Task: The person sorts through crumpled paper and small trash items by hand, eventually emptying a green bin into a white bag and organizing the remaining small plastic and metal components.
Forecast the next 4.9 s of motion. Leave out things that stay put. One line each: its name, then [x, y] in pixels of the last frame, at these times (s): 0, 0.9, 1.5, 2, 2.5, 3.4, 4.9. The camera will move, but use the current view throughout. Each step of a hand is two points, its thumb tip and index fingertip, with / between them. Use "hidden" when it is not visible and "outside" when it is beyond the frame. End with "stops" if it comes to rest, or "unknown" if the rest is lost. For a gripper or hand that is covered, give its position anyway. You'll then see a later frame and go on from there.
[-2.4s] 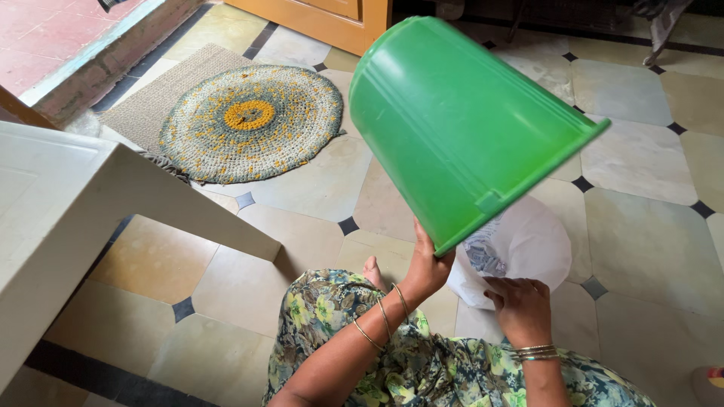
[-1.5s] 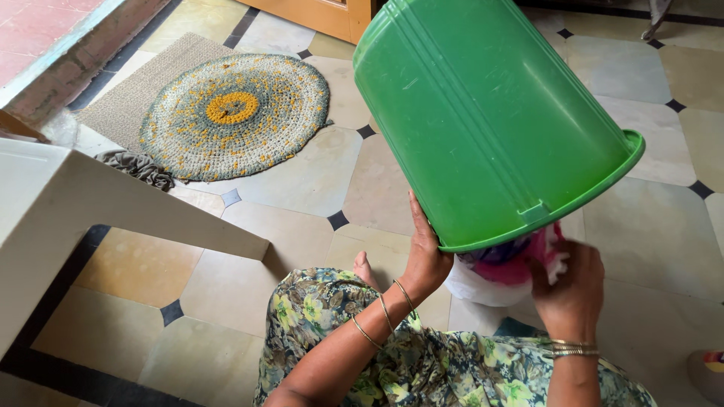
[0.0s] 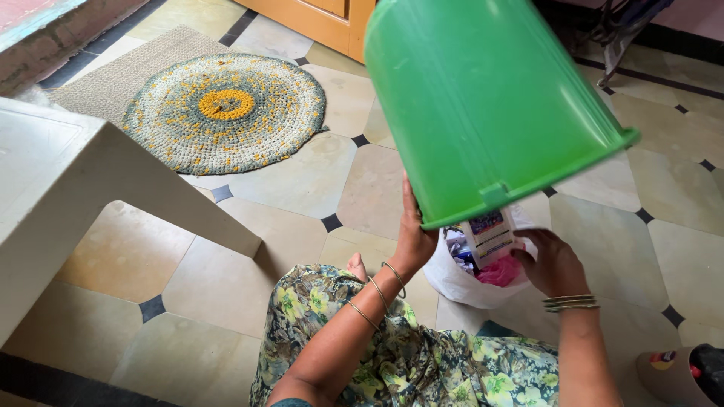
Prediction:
green plastic bin: [484, 102] [354, 158] [336, 151] stops
beige cylindrical container: [673, 375] [673, 375] [673, 375] [700, 370] [701, 370] [581, 252] [608, 228]
black plastic bag: [710, 371] [710, 371] [710, 371] outside outside [608, 236] [502, 236]
left hand: [435, 215]/[400, 174] [387, 195]/[400, 198] [373, 191]/[386, 191] [430, 229]/[421, 227] [419, 225]/[415, 221] [501, 272]/[501, 223] [488, 253]/[515, 224]
right hand: [515, 251]/[518, 231] [475, 257]/[486, 226] [489, 256]/[493, 227] [708, 348]/[700, 347] outside/[688, 361] [582, 257]/[587, 247] [632, 256]/[611, 225]

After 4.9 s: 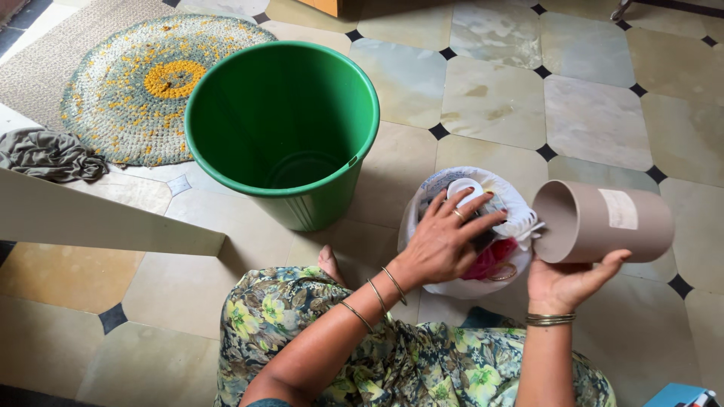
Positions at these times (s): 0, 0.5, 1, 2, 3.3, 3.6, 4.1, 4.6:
beige cylindrical container: [603, 223] [611, 264] [596, 293] [591, 300] stops
black plastic bag: [481, 230] [471, 237] [454, 236] [454, 236] [454, 236] [454, 236] [437, 234] [461, 234]
small white plastic cup: [465, 191] [465, 191] [465, 191] [465, 191] [466, 197] [506, 205] [505, 214] [505, 214]
left hand: [466, 248]/[496, 216] [466, 248]/[473, 221] [413, 242]/[409, 220] [415, 316]/[410, 308] [397, 206]/[400, 203] [396, 205]/[400, 203] [395, 208]/[397, 204] [427, 238]/[421, 201]
right hand: [629, 251]/[607, 209] [644, 286]/[609, 244] [596, 306]/[580, 274] [453, 314]/[463, 316] [483, 215]/[474, 208] [510, 220]/[512, 206] [435, 259]/[441, 225] [500, 247]/[490, 225]

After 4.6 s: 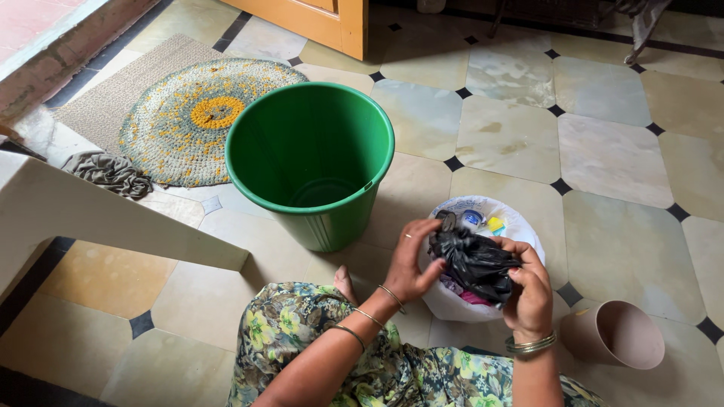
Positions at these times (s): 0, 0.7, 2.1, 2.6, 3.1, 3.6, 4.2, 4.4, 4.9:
black plastic bag: [475, 259] [471, 266] [471, 269] [478, 268] [496, 271] [483, 266] [491, 280] [490, 286] [497, 307]
left hand: [442, 260]/[436, 225] [465, 284]/[454, 242] [470, 265]/[469, 249] [479, 283]/[473, 282] [477, 277]/[478, 261] [465, 257]/[471, 242] [460, 265]/[450, 252] [478, 299]/[467, 266] [456, 285]/[446, 257]
right hand: [514, 272]/[504, 251] [477, 265]/[491, 249] [484, 276]/[483, 258] [498, 265]/[506, 269] [545, 265]/[534, 267] [484, 278]/[493, 258] [518, 313]/[525, 295] [482, 326]/[487, 291] [535, 381]/[540, 366]

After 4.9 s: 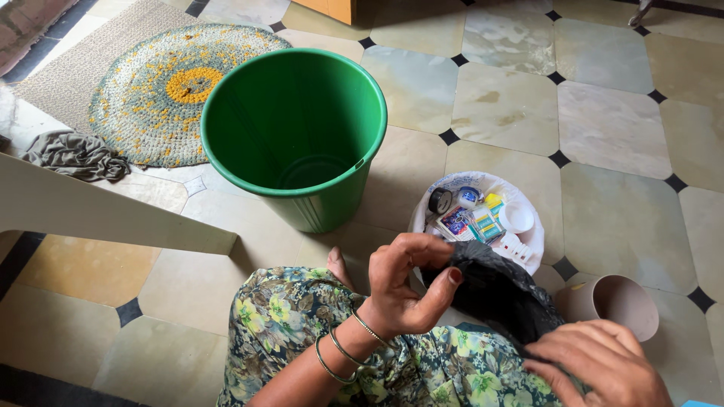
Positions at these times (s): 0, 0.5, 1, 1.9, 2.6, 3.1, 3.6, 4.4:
black plastic bag: [496, 289] [496, 294] [478, 285] [512, 297] [507, 295] [505, 294] [497, 293] [493, 286]
thin white plastic tube: hidden hidden hidden [624, 254] [556, 209] [573, 220] hidden hidden
left hand: [454, 271]/[442, 242] [456, 302]/[455, 239] [443, 316]/[437, 261] [472, 295]/[464, 276] [447, 290]/[445, 255] [465, 318]/[470, 278] [437, 318]/[448, 267] [476, 349]/[492, 310]
right hand: [533, 362]/[539, 348] [490, 366]/[483, 341] [479, 279]/[476, 262] [606, 292]/[606, 289] [560, 235]/[565, 231] [575, 247]/[581, 247] [551, 239]/[556, 225] [502, 301]/[500, 275]

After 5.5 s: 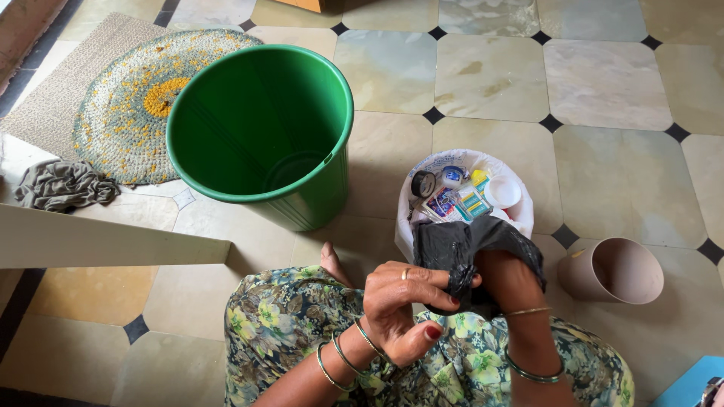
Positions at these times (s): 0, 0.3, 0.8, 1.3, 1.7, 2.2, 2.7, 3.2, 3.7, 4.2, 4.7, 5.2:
black plastic bag: [466, 256] [465, 253] [470, 252] [484, 270] [470, 247] [506, 267] [452, 284] [498, 249] [476, 322] [636, 303] [498, 192] [488, 220]
left hand: [437, 323]/[447, 301] [440, 321]/[453, 297] [453, 325]/[460, 295] [422, 309]/[430, 283] [489, 364]/[510, 312] [479, 284]/[447, 191] [459, 262]/[465, 242] [460, 261]/[458, 234] [493, 300]/[500, 274] [643, 271]/[633, 249] [501, 175]/[484, 170] [495, 206]/[493, 194]
right hand: [477, 259]/[476, 249] [480, 268]/[482, 256] [487, 260]/[481, 248] [549, 276]/[539, 250] [481, 278]/[479, 229] [471, 240]/[481, 233] [429, 288]/[429, 264] [527, 258]/[531, 248] [526, 253]/[534, 249] [536, 231]/[530, 227] [479, 209]/[472, 204] [482, 226]/[482, 227]

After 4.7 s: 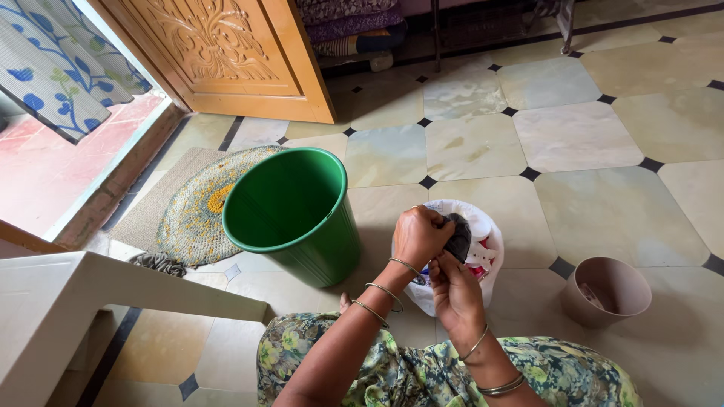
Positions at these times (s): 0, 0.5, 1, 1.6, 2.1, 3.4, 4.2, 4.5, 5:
black plastic bag: [455, 240] [447, 262] [435, 267] [429, 266] [430, 260] [436, 259] [438, 261] stops
left hand: [450, 225]/[439, 224] [450, 249]/[447, 241] [428, 273]/[419, 266] [420, 261]/[417, 261] [414, 253]/[420, 261] [435, 273]/[430, 268] [432, 278]/[427, 279] [433, 278]/[428, 279] [428, 271]/[431, 264]
right hand: [445, 256]/[439, 252] [443, 268]/[444, 269] [445, 257]/[446, 255] [422, 282]/[424, 265] [409, 278]/[414, 262] [445, 260]/[464, 248] [439, 265]/[441, 257] [438, 270]/[449, 254] [447, 271]/[452, 255]

